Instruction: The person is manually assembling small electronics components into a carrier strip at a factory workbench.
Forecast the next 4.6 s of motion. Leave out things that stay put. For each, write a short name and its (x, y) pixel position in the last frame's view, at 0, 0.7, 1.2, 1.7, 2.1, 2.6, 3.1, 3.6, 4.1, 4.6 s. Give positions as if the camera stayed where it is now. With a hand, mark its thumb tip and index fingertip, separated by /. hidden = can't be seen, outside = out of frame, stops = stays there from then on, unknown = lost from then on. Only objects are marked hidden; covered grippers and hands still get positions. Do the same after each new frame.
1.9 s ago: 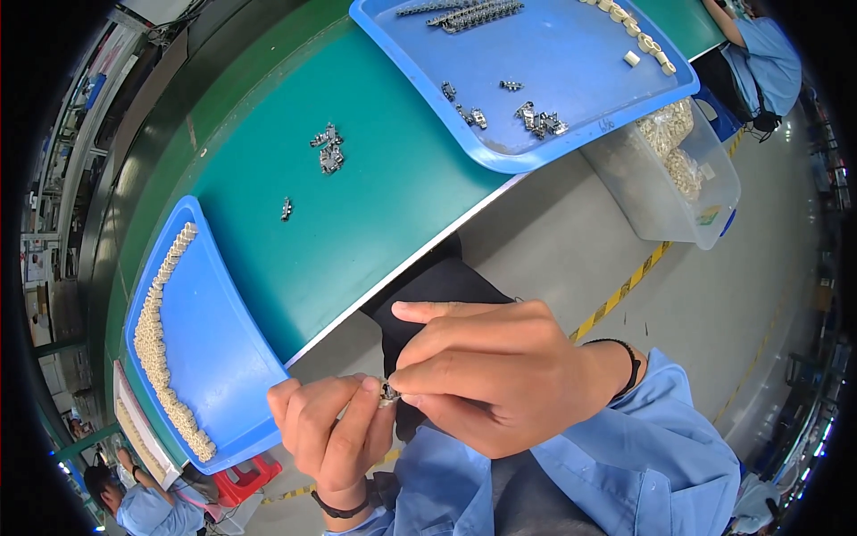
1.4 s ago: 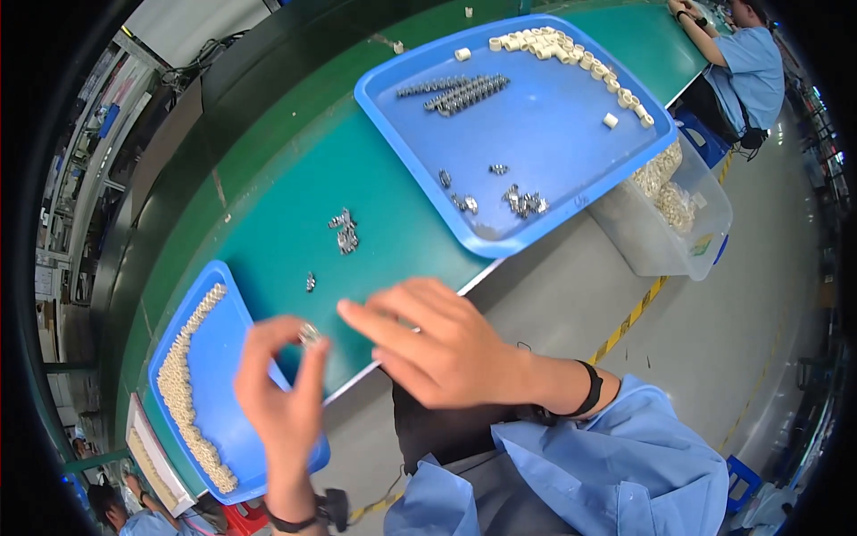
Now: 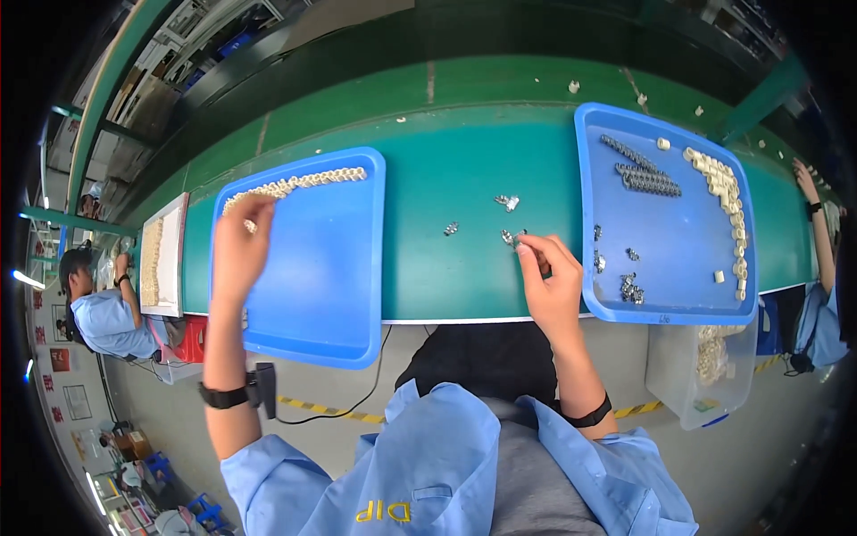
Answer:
cream plastic sleeve: hidden hidden hidden (272, 199) (330, 254) (366, 306) (378, 312) (397, 302) (420, 238) (511, 81)
small metal clip: hidden hidden (525, 251) (522, 255) (423, 266) (377, 312) (383, 310) (400, 302) hidden hidden
left hand: (267, 208)/(270, 199) (286, 198)/(280, 192) (283, 201)/(279, 192) (281, 199)/(277, 189) (333, 255)/(322, 235) (373, 303)/(347, 282) (373, 309)/(366, 291) (400, 301)/(395, 283) (418, 248)/(418, 219) (511, 88)/(506, 79)
right hand: (521, 249)/(521, 243) (538, 259)/(536, 237) (533, 260)/(525, 239) (528, 265)/(525, 249) (439, 276)/(436, 257) (387, 329)/(387, 310) (397, 323)/(394, 309) (424, 313)/(416, 297) (451, 283)/(456, 248) (512, 261)/(514, 238)

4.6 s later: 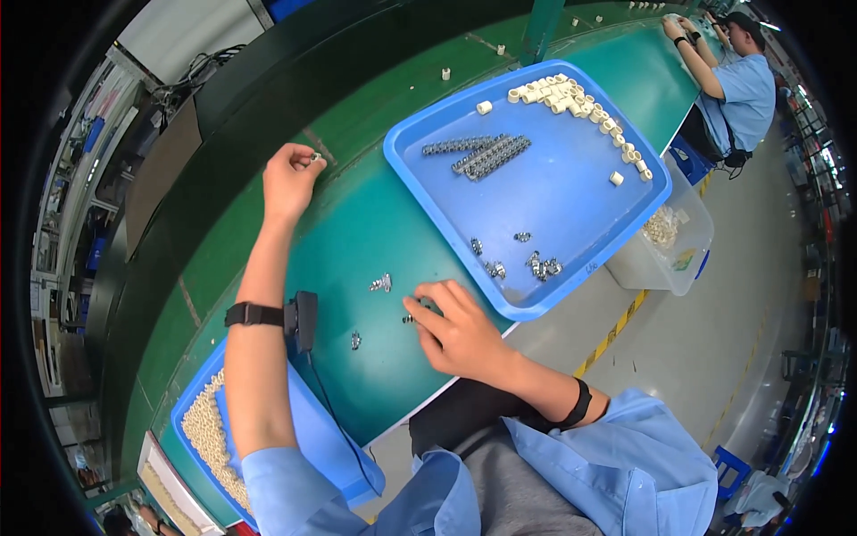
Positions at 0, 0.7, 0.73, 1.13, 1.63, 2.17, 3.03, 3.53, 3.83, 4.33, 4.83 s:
cream plastic sleeve: (316, 158) (423, 109) stops
cream plastic sleeve: hidden hidden hidden hidden hidden hidden (228, 462) (335, 457) (354, 464) (367, 463) (337, 384)
small metal clip: hidden hidden hidden hidden hidden hidden (396, 361) (349, 458) (354, 473) (370, 466) hidden
left hand: (321, 164)/(312, 159) (198, 327)/(197, 282) (209, 392)/(205, 339) (275, 468)/(276, 457) (251, 468)/(245, 465) (225, 431)/(217, 432) (230, 460)/(228, 460) (335, 462)/(319, 449) (356, 469)/(340, 449) (367, 468)/(356, 447) (376, 452)/(364, 423)
right hand: (425, 324)/(411, 307) (429, 319)/(424, 309) (425, 323)/(420, 313) (426, 331)/(419, 321) (429, 317)/(425, 312) (430, 318)/(423, 313) (409, 359)/(398, 353) (362, 453)/(349, 452) (366, 466)/(357, 467) (377, 465)/(374, 462) (389, 444)/(369, 445)

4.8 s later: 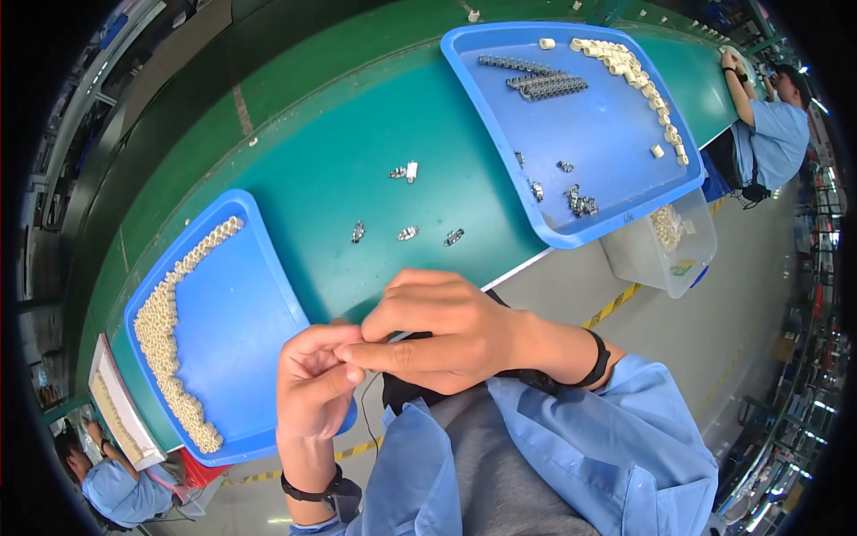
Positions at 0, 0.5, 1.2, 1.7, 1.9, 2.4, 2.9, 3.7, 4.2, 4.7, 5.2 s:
cream plastic sleeve: (328, 269) (324, 154) (330, 60) (338, 49) stops
cream plastic sleeve: hidden hidden hidden hidden hidden hidden (219, 337) (401, 390) (403, 381) (412, 392) (418, 394)
small metal clip: (454, 236) hidden hidden (445, 248) (443, 252) (439, 264) (435, 277) (417, 391) (417, 387) (426, 394) (432, 397)
left hand: (356, 374)/(348, 332) (308, 179)/(308, 157) (318, 78)/(312, 49) (152, 313)/(149, 301) (180, 335)/(173, 333) (176, 325)/(170, 326) (220, 346)/(214, 345) (398, 397)/(394, 371) (407, 392)/(403, 361) (416, 411)/(410, 370) (420, 411)/(416, 374)
right hand: (379, 363)/(355, 358) (441, 252)/(428, 214) (466, 261)/(451, 242) (463, 247)/(458, 238) (461, 245)/(457, 235) (468, 242)/(457, 232) (451, 286)/(440, 276) (431, 391)/(434, 373) (441, 376)/(440, 364) (438, 398)/(430, 381) (446, 398)/(440, 382)

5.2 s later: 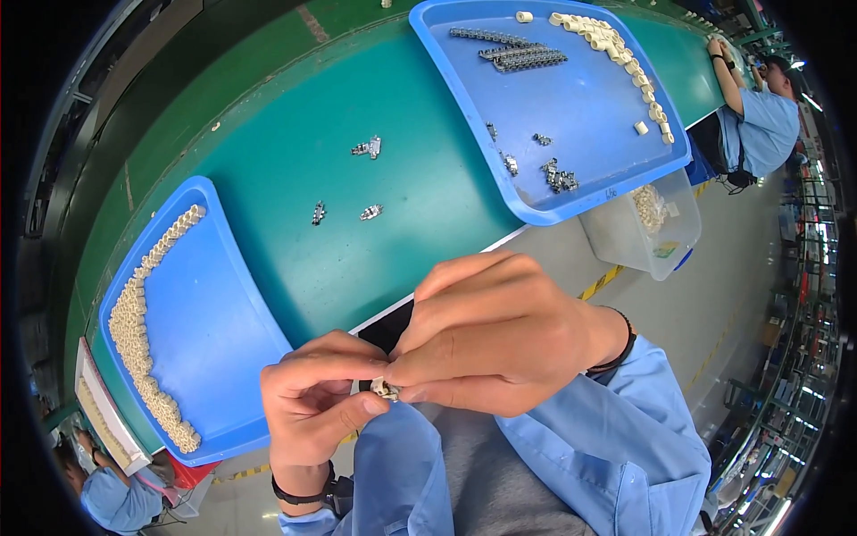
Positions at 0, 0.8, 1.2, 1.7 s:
cream plastic sleeve: (382, 389) (386, 390) (390, 396) (347, 335)
left hand: (385, 407)/(378, 367) (387, 404)/(383, 368) (393, 411)/(391, 374) (352, 352)/(344, 308)
right hand: (410, 393)/(401, 377) (426, 383)/(413, 375) (431, 387)/(413, 381) (386, 332)/(344, 270)

